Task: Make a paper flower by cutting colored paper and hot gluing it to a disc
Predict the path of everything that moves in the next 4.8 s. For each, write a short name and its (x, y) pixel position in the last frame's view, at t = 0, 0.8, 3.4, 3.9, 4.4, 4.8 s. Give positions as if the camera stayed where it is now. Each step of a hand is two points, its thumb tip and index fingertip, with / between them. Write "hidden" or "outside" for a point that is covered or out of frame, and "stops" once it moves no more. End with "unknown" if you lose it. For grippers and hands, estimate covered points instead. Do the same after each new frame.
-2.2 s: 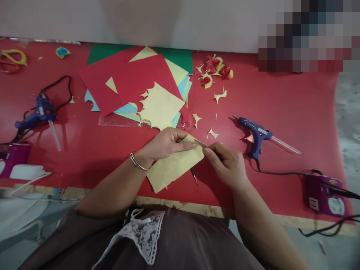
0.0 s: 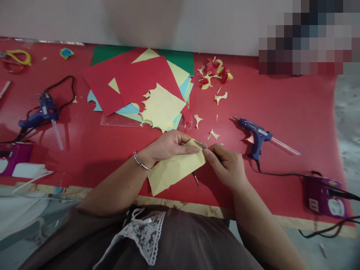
rectangular yellow paper piece: (175, 168) (174, 169) (160, 179) stops
small thread snips: (203, 146) (202, 146) (224, 145) stops
right hand: (204, 150)/(208, 160) (204, 151)/(207, 160) (217, 139)/(223, 145) stops

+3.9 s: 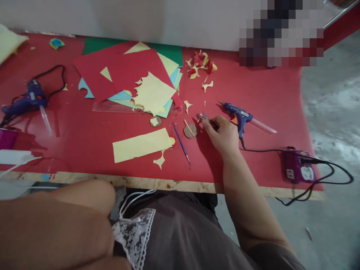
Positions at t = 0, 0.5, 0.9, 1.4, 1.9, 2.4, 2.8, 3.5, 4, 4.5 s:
small thread snips: (209, 121) (209, 121) (211, 121) (210, 123) (203, 116) stops
right hand: (203, 122)/(210, 128) (203, 122)/(211, 129) (204, 122)/(212, 129) (205, 126)/(211, 128) (203, 127)/(204, 125) (196, 129)/(194, 130) (197, 129)/(193, 130) (199, 129)/(195, 133) (194, 130)/(192, 133) (189, 132)/(196, 125)

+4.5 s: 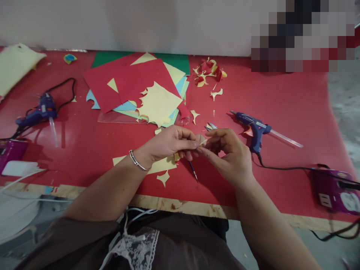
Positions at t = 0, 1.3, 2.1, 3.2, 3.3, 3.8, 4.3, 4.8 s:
thin yellow paper strip: (202, 143) (200, 143) (202, 139) (203, 141) (204, 141) (204, 143) (207, 141) (205, 136)
left hand: (203, 147)/(198, 150) (201, 151)/(197, 148) (204, 142)/(195, 140) (202, 142)/(200, 142) (201, 142)/(201, 141) (207, 143)/(199, 147) (207, 142)/(198, 149) (204, 136)/(198, 145)
right hand: (197, 147)/(205, 139) (200, 146)/(204, 149) (201, 142)/(204, 143) (205, 139)/(208, 145) (206, 139)/(208, 145) (205, 140)/(209, 147) (207, 140)/(209, 145) (208, 140)/(207, 141)

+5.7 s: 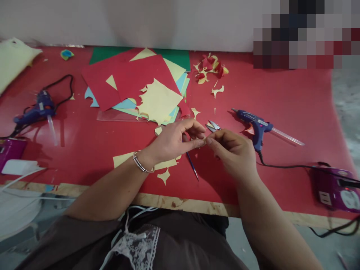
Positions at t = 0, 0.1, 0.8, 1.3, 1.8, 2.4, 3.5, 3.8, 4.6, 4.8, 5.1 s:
thin yellow paper strip: (205, 140) (204, 139) (194, 110) (170, 110) (166, 108) (173, 114) (188, 139) (185, 140) (188, 139) (188, 139) (184, 143)
thin blue paintbrush: (192, 164) (192, 164) (192, 164) (192, 164) (185, 151) (194, 146) (198, 131) (201, 136) stops
left hand: (206, 141)/(203, 135) (205, 141)/(203, 138) (195, 114)/(193, 107) (172, 113)/(170, 109) (169, 111)/(166, 108) (175, 115)/(173, 113) (193, 131)/(190, 134) (197, 132)/(187, 138) (194, 138)/(186, 137) (194, 139)/(186, 137) (193, 134)/(189, 133)
right hand: (206, 138)/(209, 145) (205, 140)/(207, 145) (194, 149)/(194, 151) (218, 137)/(218, 137) (191, 153)/(194, 156) (205, 157)/(206, 159) (206, 143)/(208, 147) (204, 144)/(205, 148) (201, 144)/(200, 147) (202, 144)/(200, 147) (203, 144)/(197, 146)

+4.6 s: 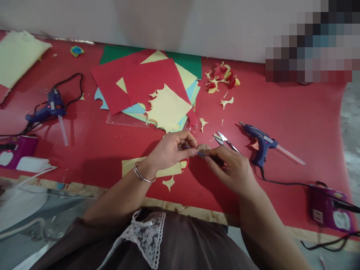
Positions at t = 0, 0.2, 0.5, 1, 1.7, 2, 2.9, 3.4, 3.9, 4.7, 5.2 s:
thin blue paintbrush: (209, 157) (209, 158) (209, 158) (209, 159) (208, 159) (208, 159) (207, 159) (219, 152) (223, 145) (230, 151) (233, 152)
left hand: (203, 153)/(194, 150) (202, 154)/(194, 149) (202, 148)/(197, 145) (202, 151)/(196, 149) (201, 154)/(196, 152) (201, 152)/(198, 152) (198, 153)/(197, 153) (197, 144)/(195, 144) (201, 144)/(195, 141) (205, 154)/(201, 145) (207, 149)/(200, 144)
right hand: (208, 157)/(206, 160) (208, 157)/(206, 160) (210, 158)/(203, 158) (209, 159)/(202, 159) (207, 158)/(205, 160) (207, 158)/(206, 160) (207, 159)/(205, 160) (214, 153)/(213, 152) (212, 155)/(210, 160) (224, 144)/(217, 155) (224, 146)/(215, 155)

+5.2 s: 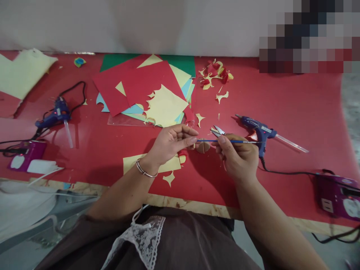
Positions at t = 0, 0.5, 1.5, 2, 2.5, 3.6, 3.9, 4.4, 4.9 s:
thin yellow paper strip: (195, 144) (195, 146) (196, 147) (196, 144) (191, 139) (198, 142) (201, 144) stops
thin blue paintbrush: (227, 141) (228, 144) (225, 149) (222, 146) (222, 144) (201, 162) (190, 171) stops
left hand: (201, 140)/(196, 136) (201, 146)/(198, 135) (201, 151)/(196, 138) (201, 151)/(197, 136) (199, 145)/(190, 134) (202, 144)/(194, 137) (206, 149)/(197, 139) (207, 151)/(199, 140) (206, 151)/(201, 142)
right hand: (218, 137)/(213, 147) (217, 139)/(215, 150) (214, 141)/(214, 150) (216, 139)/(216, 147) (218, 136)/(217, 145) (201, 144)/(213, 155) (205, 145)/(206, 147) (203, 147)/(201, 148) (203, 147)/(201, 147)

